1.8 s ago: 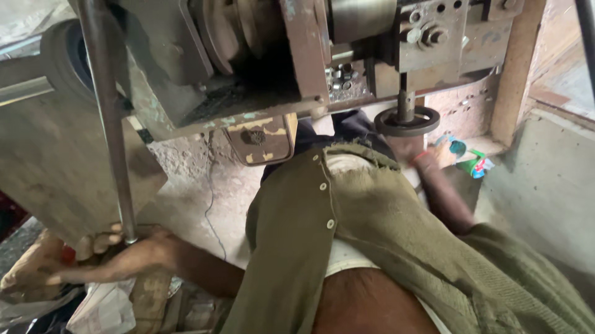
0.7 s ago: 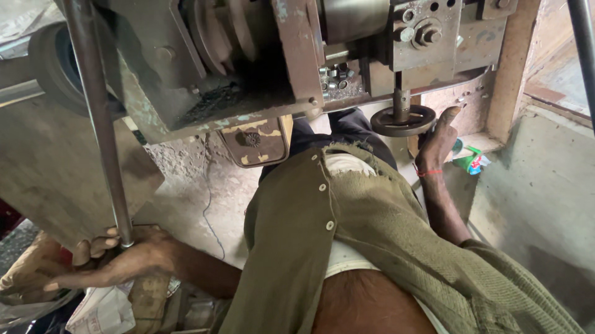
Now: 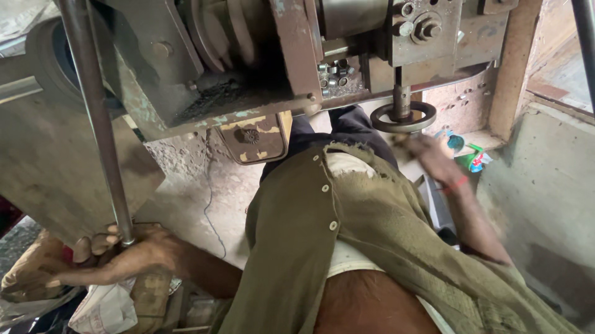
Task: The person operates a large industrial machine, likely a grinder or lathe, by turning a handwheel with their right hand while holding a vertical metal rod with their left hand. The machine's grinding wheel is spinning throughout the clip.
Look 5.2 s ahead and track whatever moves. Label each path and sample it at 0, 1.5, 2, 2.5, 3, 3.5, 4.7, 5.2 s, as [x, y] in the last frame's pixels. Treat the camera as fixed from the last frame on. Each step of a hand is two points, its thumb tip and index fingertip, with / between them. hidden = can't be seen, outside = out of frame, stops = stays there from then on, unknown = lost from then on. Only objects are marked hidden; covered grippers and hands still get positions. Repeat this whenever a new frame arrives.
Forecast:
black metal handwheel: [403, 116] [405, 116] [404, 116] [407, 111] [402, 117] [403, 118] [399, 115] [391, 110]
long steel lever rod: [99, 113] [103, 115] [103, 116] [105, 113] [98, 115] [100, 116] [88, 102] [66, 82]
left hand: [60, 278]/[42, 256] [60, 283]/[94, 252] [61, 279]/[92, 251] [59, 283]/[93, 247] [51, 283]/[86, 249] [55, 282]/[60, 246] [43, 284]/[77, 241] [27, 283]/[63, 246]
right hand: [405, 140]/[394, 137] [461, 109]/[427, 130] [414, 118]/[411, 111] [396, 118]/[385, 110] [379, 128]/[379, 134] [461, 109]/[432, 127] [441, 111]/[413, 135] [405, 134]/[398, 145]

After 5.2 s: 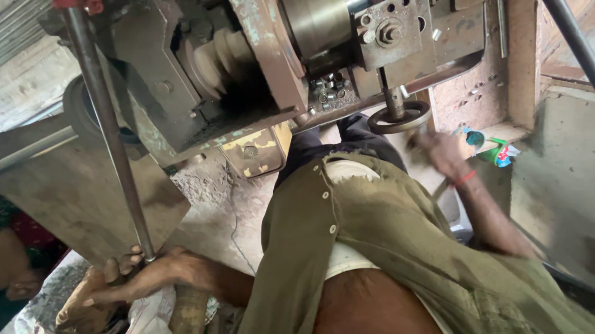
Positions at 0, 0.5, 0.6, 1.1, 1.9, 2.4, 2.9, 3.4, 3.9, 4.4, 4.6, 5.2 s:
long steel lever rod: [109, 128] [127, 132] [127, 134] [124, 135] [110, 138] [114, 142] [118, 143] [131, 143] [118, 141] [118, 141] [119, 142] [123, 142]
left hand: [83, 301]/[111, 268] [113, 291]/[144, 265] [115, 290]/[145, 263] [107, 295]/[139, 266] [87, 297]/[105, 266] [88, 298]/[107, 263] [84, 293]/[81, 267] [100, 290]/[132, 259] [90, 300]/[78, 280] [85, 296]/[75, 266] [85, 299]/[97, 262] [92, 294]/[113, 264]
right hand: [417, 138]/[411, 150] [390, 130]/[380, 125] [388, 132]/[372, 129] [384, 133]/[369, 126] [398, 147]/[392, 145] [381, 135]/[376, 124] [389, 126]/[383, 122] [378, 138]/[372, 132] [381, 146]/[379, 145] [403, 147]/[392, 147] [417, 121]/[413, 114] [441, 114]/[414, 120]

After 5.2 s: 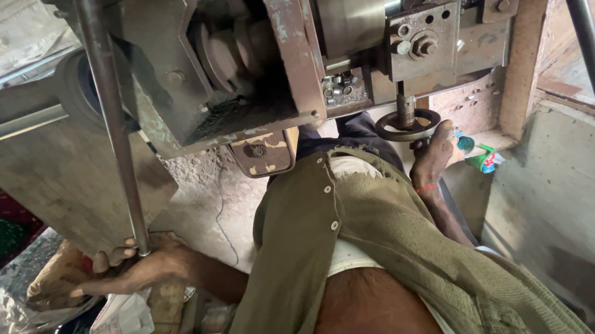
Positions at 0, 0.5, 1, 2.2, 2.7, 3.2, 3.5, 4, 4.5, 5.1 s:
long steel lever rod: [115, 125] [116, 126] [116, 129] [115, 126] [115, 129] [116, 132] [115, 132] [116, 139] [123, 131] [116, 125]
left hand: [79, 288]/[101, 255] [82, 287]/[104, 252] [82, 291]/[114, 262] [78, 287]/[83, 255] [77, 291]/[81, 258] [75, 294]/[100, 259] [80, 293]/[65, 270] [87, 298]/[82, 266] [119, 259]/[90, 281] [80, 287]/[66, 266]
right hand: [450, 123]/[421, 125] [462, 119]/[433, 141] [462, 115]/[437, 141] [378, 141]/[382, 139] [400, 137]/[395, 136] [462, 116]/[429, 132] [463, 112]/[435, 139] [420, 126]/[415, 125] [407, 128]/[383, 126] [395, 136]/[393, 145]

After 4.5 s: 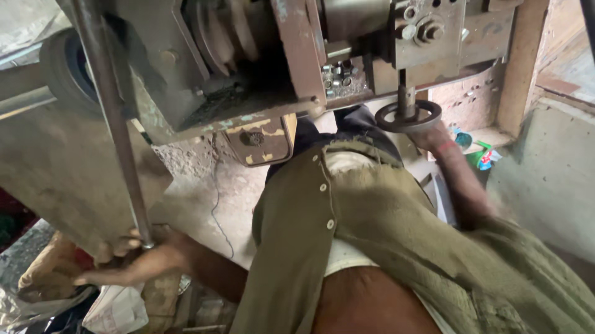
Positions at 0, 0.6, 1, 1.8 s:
long steel lever rod: [115, 118] [108, 111] stops
left hand: [110, 249]/[78, 272] [67, 277]/[53, 256] [66, 279]/[54, 247] [58, 281]/[77, 240]
right hand: [405, 123]/[381, 121] [393, 130]/[391, 140] [464, 107]/[426, 111] [384, 128]/[383, 129]

